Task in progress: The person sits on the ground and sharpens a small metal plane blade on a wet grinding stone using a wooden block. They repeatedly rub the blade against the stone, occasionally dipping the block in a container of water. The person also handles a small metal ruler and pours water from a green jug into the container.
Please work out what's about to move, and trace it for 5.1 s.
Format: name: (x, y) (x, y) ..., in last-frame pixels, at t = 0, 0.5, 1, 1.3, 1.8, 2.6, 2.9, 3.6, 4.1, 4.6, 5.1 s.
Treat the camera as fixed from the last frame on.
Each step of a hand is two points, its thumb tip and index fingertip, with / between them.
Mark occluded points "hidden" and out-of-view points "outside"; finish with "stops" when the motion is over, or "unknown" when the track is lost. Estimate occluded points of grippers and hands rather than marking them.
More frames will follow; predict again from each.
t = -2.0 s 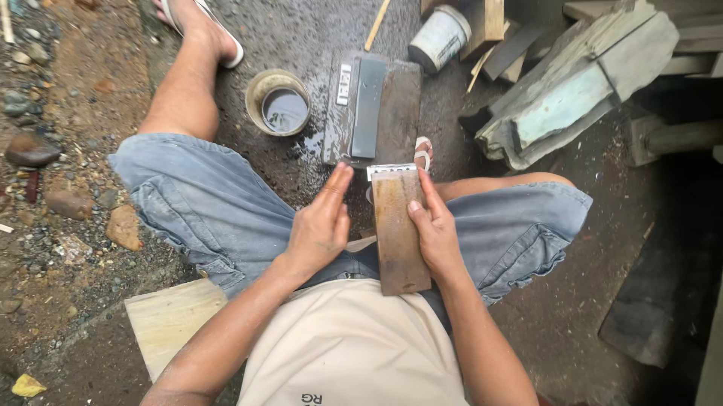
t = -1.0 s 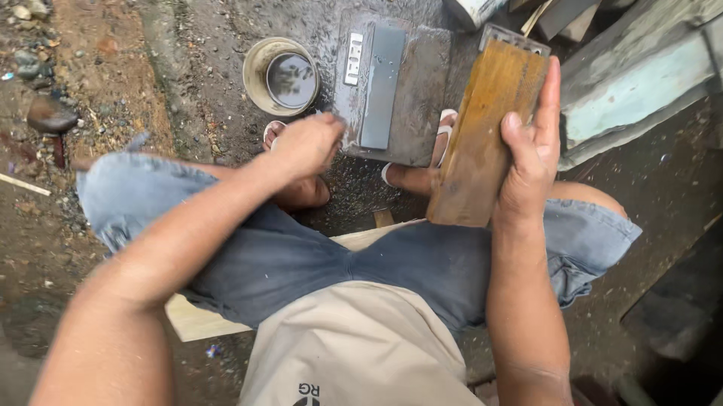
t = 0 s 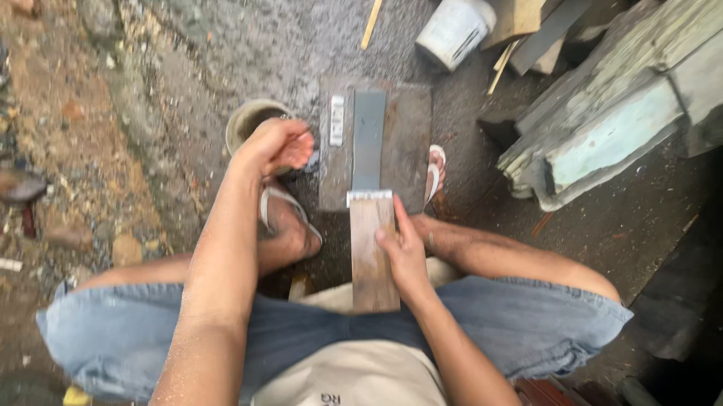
wooden block with metal blade: (373, 251) (380, 207) (404, 175) (411, 181) (438, 206) (402, 248) (385, 230) (373, 255) (366, 233) (371, 248) (372, 245)
low pale wooden stool: (334, 301) (334, 301) (353, 302) (364, 293) (346, 341) stops
left hand: (307, 121)/(311, 140) (303, 152)/(310, 152) (351, 271)/(348, 260) (339, 311)/(336, 305) (361, 357)/(358, 356) (329, 221)/(323, 228) (333, 231)/(328, 216) (273, 99)/(272, 109) (358, 172)/(367, 160) (262, 111)/(271, 118) (345, 154)/(359, 151)
right hand: (378, 232)/(394, 198) (386, 189)/(402, 153) (416, 164)/(448, 115) (422, 169)/(453, 130) (448, 194)/(478, 158) (415, 245)/(427, 198) (395, 219)/(409, 181) (381, 239)/(393, 202) (375, 217)/(388, 181) (380, 231)/(392, 197) (380, 229)/(391, 193)

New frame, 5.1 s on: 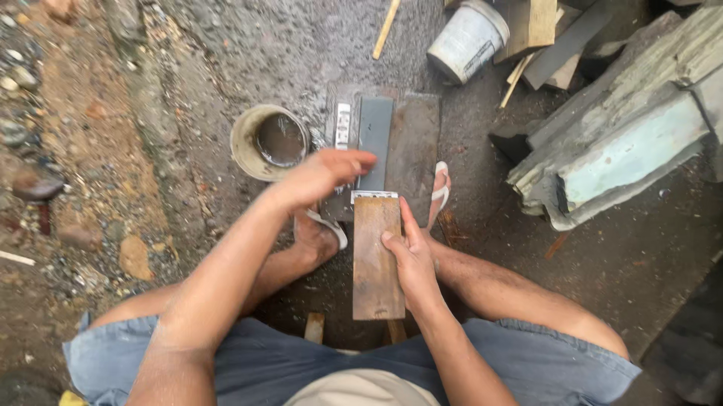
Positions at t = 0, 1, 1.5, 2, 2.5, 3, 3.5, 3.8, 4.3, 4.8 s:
wooden block with metal blade: (377, 256) (395, 280) (372, 257) (378, 252) (377, 235) (375, 210) (376, 252) (377, 198) (375, 253) (379, 220)
left hand: (354, 162)/(368, 159) (360, 158)/(380, 118) (327, 178)/(347, 151) (350, 242)/(356, 200) (347, 227)/(362, 184) (343, 216)/(359, 178) (351, 229)/(359, 187) (347, 197)/(359, 157) (343, 218)/(357, 180) (345, 212)/(360, 175)
right hand: (386, 239)/(399, 204) (403, 261)/(417, 223) (381, 240)/(395, 206) (385, 229)/(399, 199) (387, 211)/(404, 183) (386, 204)/(400, 178) (384, 213)/(402, 183) (387, 182)/(405, 155) (381, 212)/(399, 183) (385, 204)/(398, 174)

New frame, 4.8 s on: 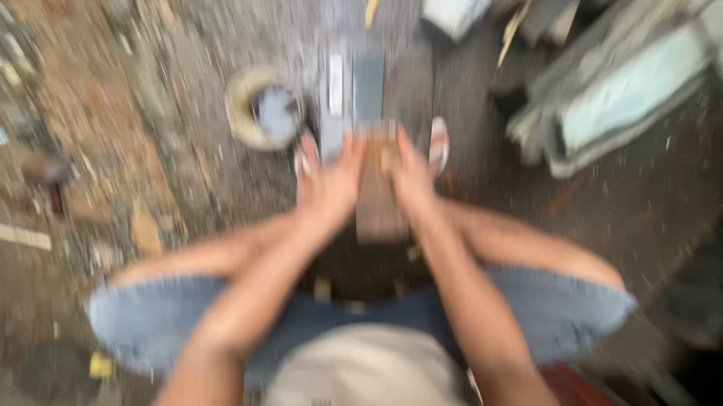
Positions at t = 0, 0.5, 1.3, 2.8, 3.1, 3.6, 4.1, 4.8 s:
wooden block with metal blade: (380, 183) (373, 175) (374, 206) (375, 217) (378, 197) (380, 204) (379, 164) (383, 170)
right hand: (384, 166)/(396, 136) (385, 166)/(399, 142) (380, 172)/(395, 145) (378, 173)/(394, 147) (385, 168)/(400, 143) (385, 172)/(402, 145) (387, 166)/(403, 142) (396, 173)/(406, 148)

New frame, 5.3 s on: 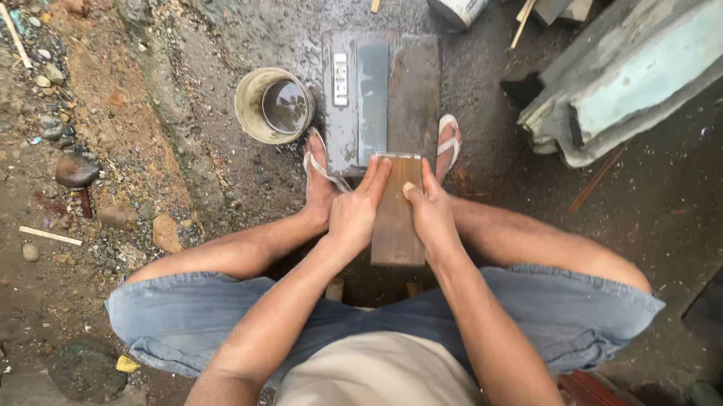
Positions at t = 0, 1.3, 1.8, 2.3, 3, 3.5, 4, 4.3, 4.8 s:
wooden block with metal blade: (398, 210) (374, 185) (368, 196) (367, 168) (368, 167) (369, 210) (376, 165) (383, 163) (388, 191)
left hand: (366, 182)/(383, 142) (342, 168)/(354, 134) (334, 172)/(344, 136) (339, 177)/(349, 138) (338, 171)/(349, 137) (333, 182)/(344, 143) (346, 178)/(352, 134) (355, 177)/(357, 139) (359, 165)/(363, 129)
right hand: (403, 164)/(418, 138) (380, 159)/(393, 136) (364, 155)/(379, 126) (371, 154)/(382, 129) (377, 154)/(388, 129) (370, 162)/(385, 138) (383, 158)/(386, 135) (386, 153)/(397, 130) (393, 153)/(406, 128)

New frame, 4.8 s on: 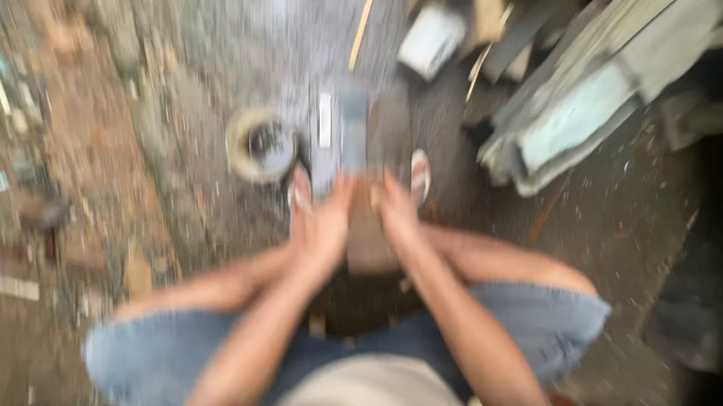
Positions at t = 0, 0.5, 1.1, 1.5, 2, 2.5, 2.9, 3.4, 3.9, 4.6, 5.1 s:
wooden block with metal blade: (368, 221) (370, 217) (365, 233) (355, 239) (343, 190) (344, 218) (346, 231) (347, 205) (353, 197) (355, 188) (366, 240)
left hand: (341, 197)/(344, 165) (339, 204)/(351, 170) (337, 212)/(350, 176) (334, 201)/(343, 172) (321, 213)/(323, 173) (318, 204)/(326, 170) (323, 195)/(327, 164) (328, 198)/(331, 157) (346, 225)/(338, 172) (340, 188)/(336, 172) (337, 195)/(347, 169)
right hand: (371, 186)/(382, 165) (373, 182)/(385, 160) (369, 192)/(382, 172) (359, 191)/(369, 170) (347, 181)/(354, 161) (349, 186)/(360, 163) (345, 185)/(357, 164) (349, 177)/(358, 153) (361, 178)/(365, 161) (365, 183)/(371, 161) (369, 193)/(382, 167)

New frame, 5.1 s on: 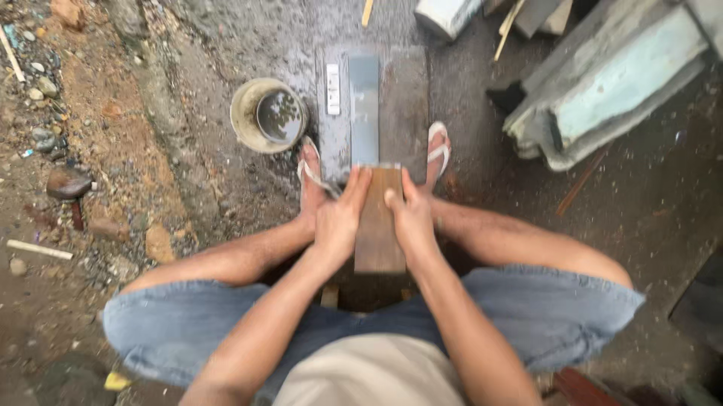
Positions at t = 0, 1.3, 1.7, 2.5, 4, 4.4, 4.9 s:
wooden block with metal blade: (380, 218) (357, 170) (360, 186) (360, 218) (394, 214) (396, 216) (389, 203)
left hand: (349, 171)/(359, 142) (330, 180)/(340, 143) (334, 171)/(339, 136) (332, 180)/(339, 145) (366, 197)/(385, 171) (370, 203)/(387, 178) (359, 203)/(369, 164)
right hand: (383, 168)/(398, 139) (367, 162)/(376, 140) (364, 155)/(373, 135) (358, 162)/(373, 140) (414, 206)/(446, 162) (416, 210)/(449, 163) (392, 190)/(405, 159)

